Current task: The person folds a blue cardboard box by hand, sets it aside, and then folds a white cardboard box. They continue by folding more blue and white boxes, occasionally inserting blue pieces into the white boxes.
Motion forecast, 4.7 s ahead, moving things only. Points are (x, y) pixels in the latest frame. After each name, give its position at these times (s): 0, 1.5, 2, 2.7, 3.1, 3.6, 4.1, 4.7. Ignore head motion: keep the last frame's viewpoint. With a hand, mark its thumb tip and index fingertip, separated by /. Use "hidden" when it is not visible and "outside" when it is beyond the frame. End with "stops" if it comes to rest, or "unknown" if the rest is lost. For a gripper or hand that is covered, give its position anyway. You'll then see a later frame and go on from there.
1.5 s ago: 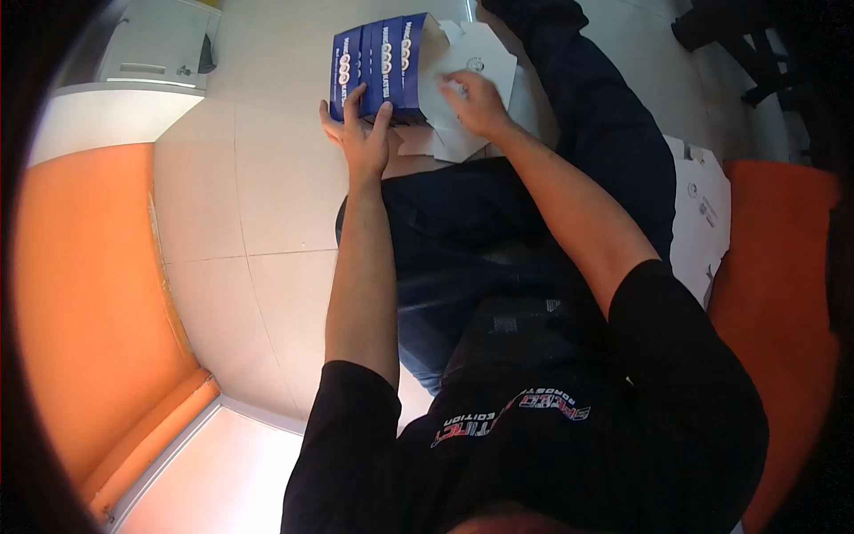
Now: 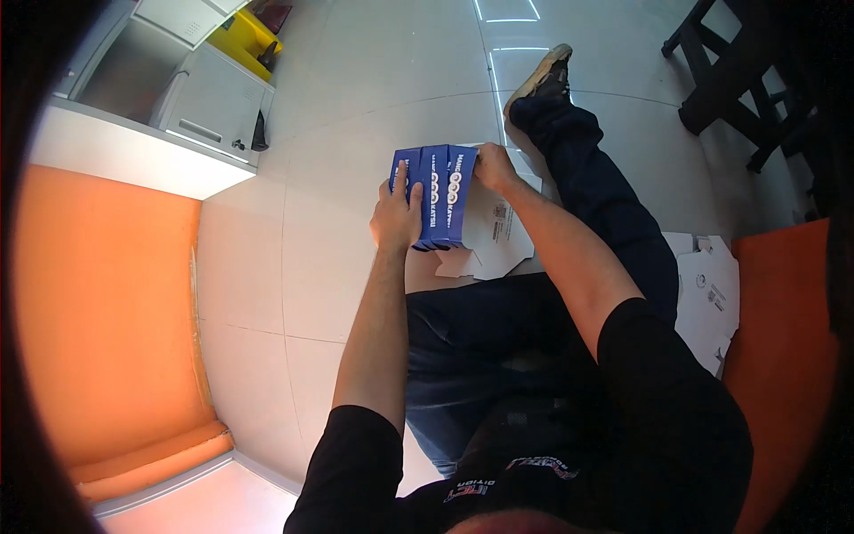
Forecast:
stack of nested blue boxes with white lids: (447, 200) (443, 210) (440, 212) (451, 227) (458, 237) stops
left hand: (417, 181)/(400, 161) (457, 174)/(407, 146) (436, 229)/(394, 197) (433, 239)/(405, 215) (446, 188)/(427, 184) (440, 190)/(440, 171) (436, 190)/(432, 177) (434, 194)/(432, 178)
right hand: (468, 153)/(464, 151) (465, 160)/(450, 146) (458, 193)/(437, 172) (467, 189)/(461, 172) (467, 189)/(459, 176) (469, 192)/(456, 182) stops

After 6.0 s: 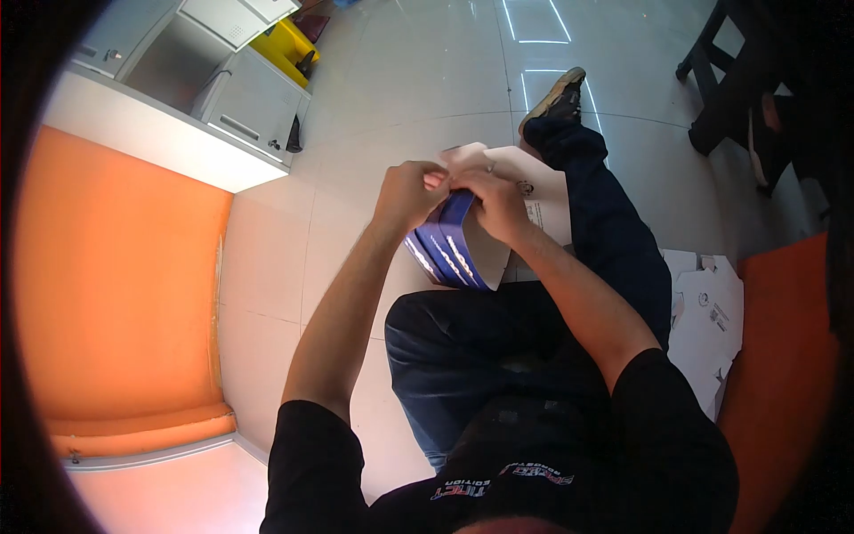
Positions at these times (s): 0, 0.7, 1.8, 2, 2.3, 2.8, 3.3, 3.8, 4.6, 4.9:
stack of nested blue boxes with white lids: (460, 240) (442, 212) (438, 223) (435, 224) (441, 220) (445, 213) (445, 212) (446, 210) (442, 212) (451, 210)
left hand: (444, 184)/(442, 171) (428, 220)/(410, 202) (412, 205)/(389, 190) (422, 220)/(401, 201) (406, 215)/(382, 202) (439, 261)/(443, 215) (461, 250)/(444, 211) (456, 252)/(444, 209) (429, 222)/(402, 194) (407, 222)/(402, 220)
right hand: (471, 195)/(458, 187) (446, 201)/(448, 203) (452, 202)/(453, 209) (457, 202)/(458, 209) (463, 208)/(459, 203) (481, 247)/(479, 237) (476, 251)/(469, 240) (477, 251)/(469, 244) (469, 211)/(474, 198) (521, 179)/(528, 177)

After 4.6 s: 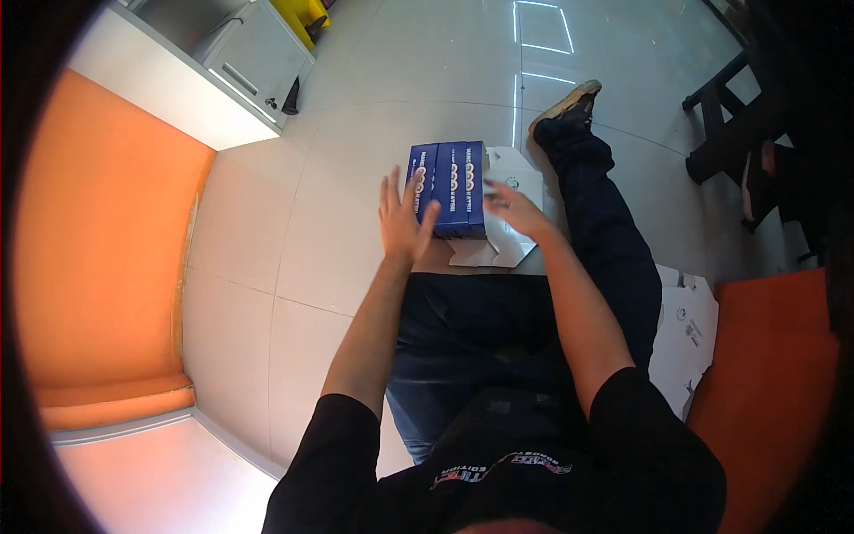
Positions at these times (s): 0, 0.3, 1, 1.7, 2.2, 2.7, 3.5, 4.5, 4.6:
stack of nested blue boxes with white lids: (456, 192) (460, 192) (459, 188) (459, 185) (433, 178) (456, 209) (463, 207) stops
left hand: (442, 200)/(417, 167) (413, 197)/(404, 196) (393, 201)/(398, 200) (431, 202)/(412, 179) (425, 220)/(407, 192) (425, 209)/(420, 183) (443, 203)/(428, 173) (441, 176)/(424, 157) (442, 170)/(424, 155)
right hand: (480, 196)/(482, 185) (533, 173)/(537, 173) (538, 174)/(530, 180) (482, 174)/(472, 173) (464, 219)/(450, 210) (469, 211)/(465, 202) (469, 214)/(467, 211) stops

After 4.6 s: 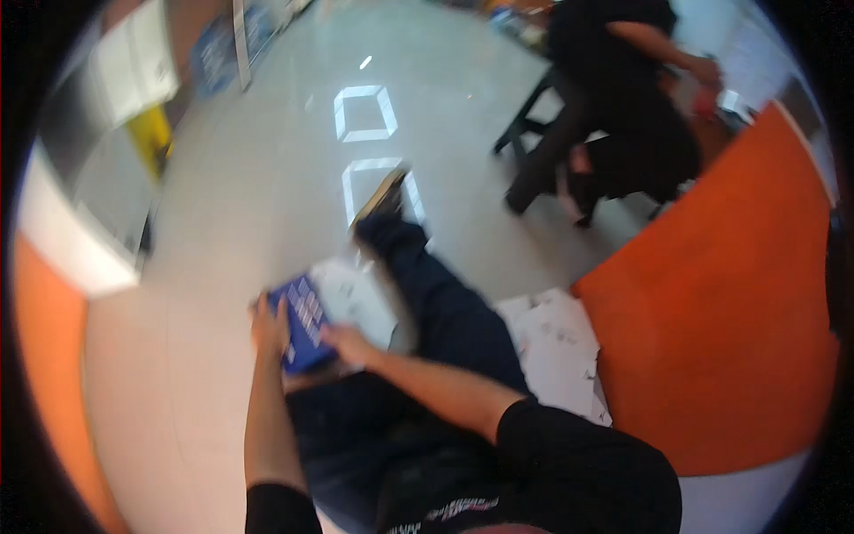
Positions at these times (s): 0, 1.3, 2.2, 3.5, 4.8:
left hand: (283, 296)/(265, 285) (313, 326)/(302, 301) (335, 355)/(317, 305) (322, 365)/(315, 307) (319, 366)/(324, 313)
right hand: (319, 328)/(316, 331) (344, 358)/(336, 345) (335, 355)/(339, 346) (350, 352)/(339, 346) (347, 360)/(345, 347)

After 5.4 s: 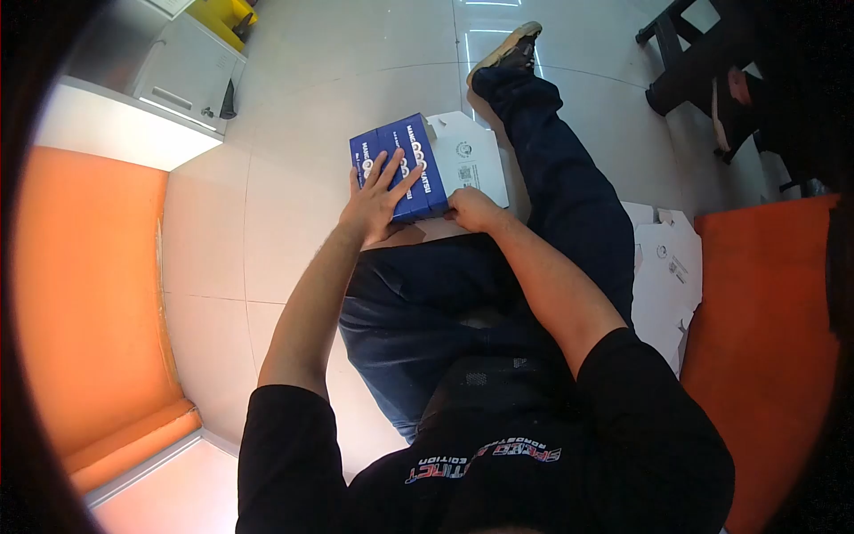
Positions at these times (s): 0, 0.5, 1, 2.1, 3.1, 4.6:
stack of nested blue boxes with white lids: (411, 167) (400, 171) (416, 175) (442, 234) stops
blue and white cardboard box blank: (664, 274) (664, 274) (664, 274) (693, 322) (634, 348) (554, 338)
left hand: (406, 225)/(420, 165) (404, 225)/(417, 162) (405, 210)/(420, 162) (423, 333)/(406, 307) (635, 420)/(655, 387) (610, 487)/(634, 456)
right hand: (447, 216)/(450, 209) (439, 153)/(430, 151) (492, 136)/(506, 117) (732, 360)/(731, 345) (595, 470)/(656, 456) (611, 506)/(634, 504)

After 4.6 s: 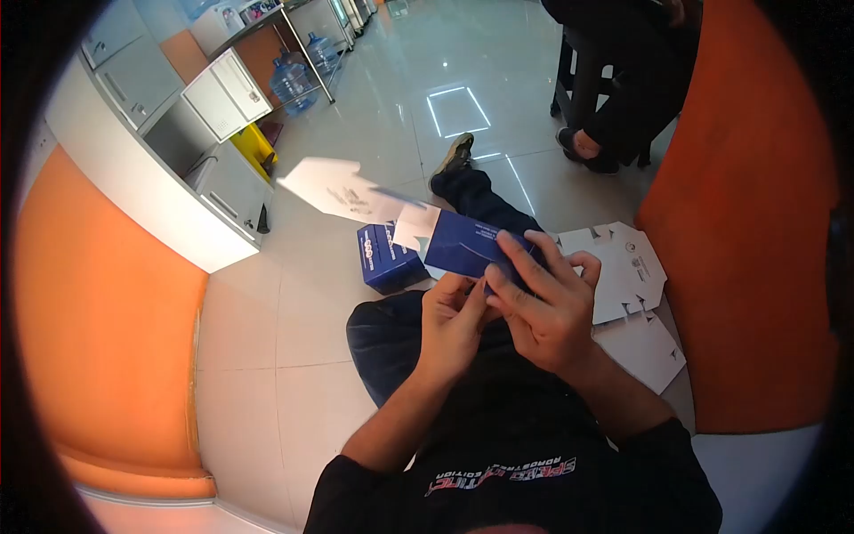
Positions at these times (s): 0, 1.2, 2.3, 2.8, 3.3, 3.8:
blue and white cardboard box blank: (434, 234) (541, 291) (544, 312) (560, 267) (560, 230) (502, 303)
left hand: (483, 278)/(485, 251) (504, 294)/(507, 303) (540, 312)/(529, 305) (531, 314)/(537, 242) (454, 305)/(445, 273) (532, 385)/(545, 357)
right hand: (495, 294)/(494, 266) (555, 261)/(563, 211) (549, 336)/(529, 298) (565, 295)/(558, 236) (640, 231)/(640, 176) (577, 324)/(557, 280)

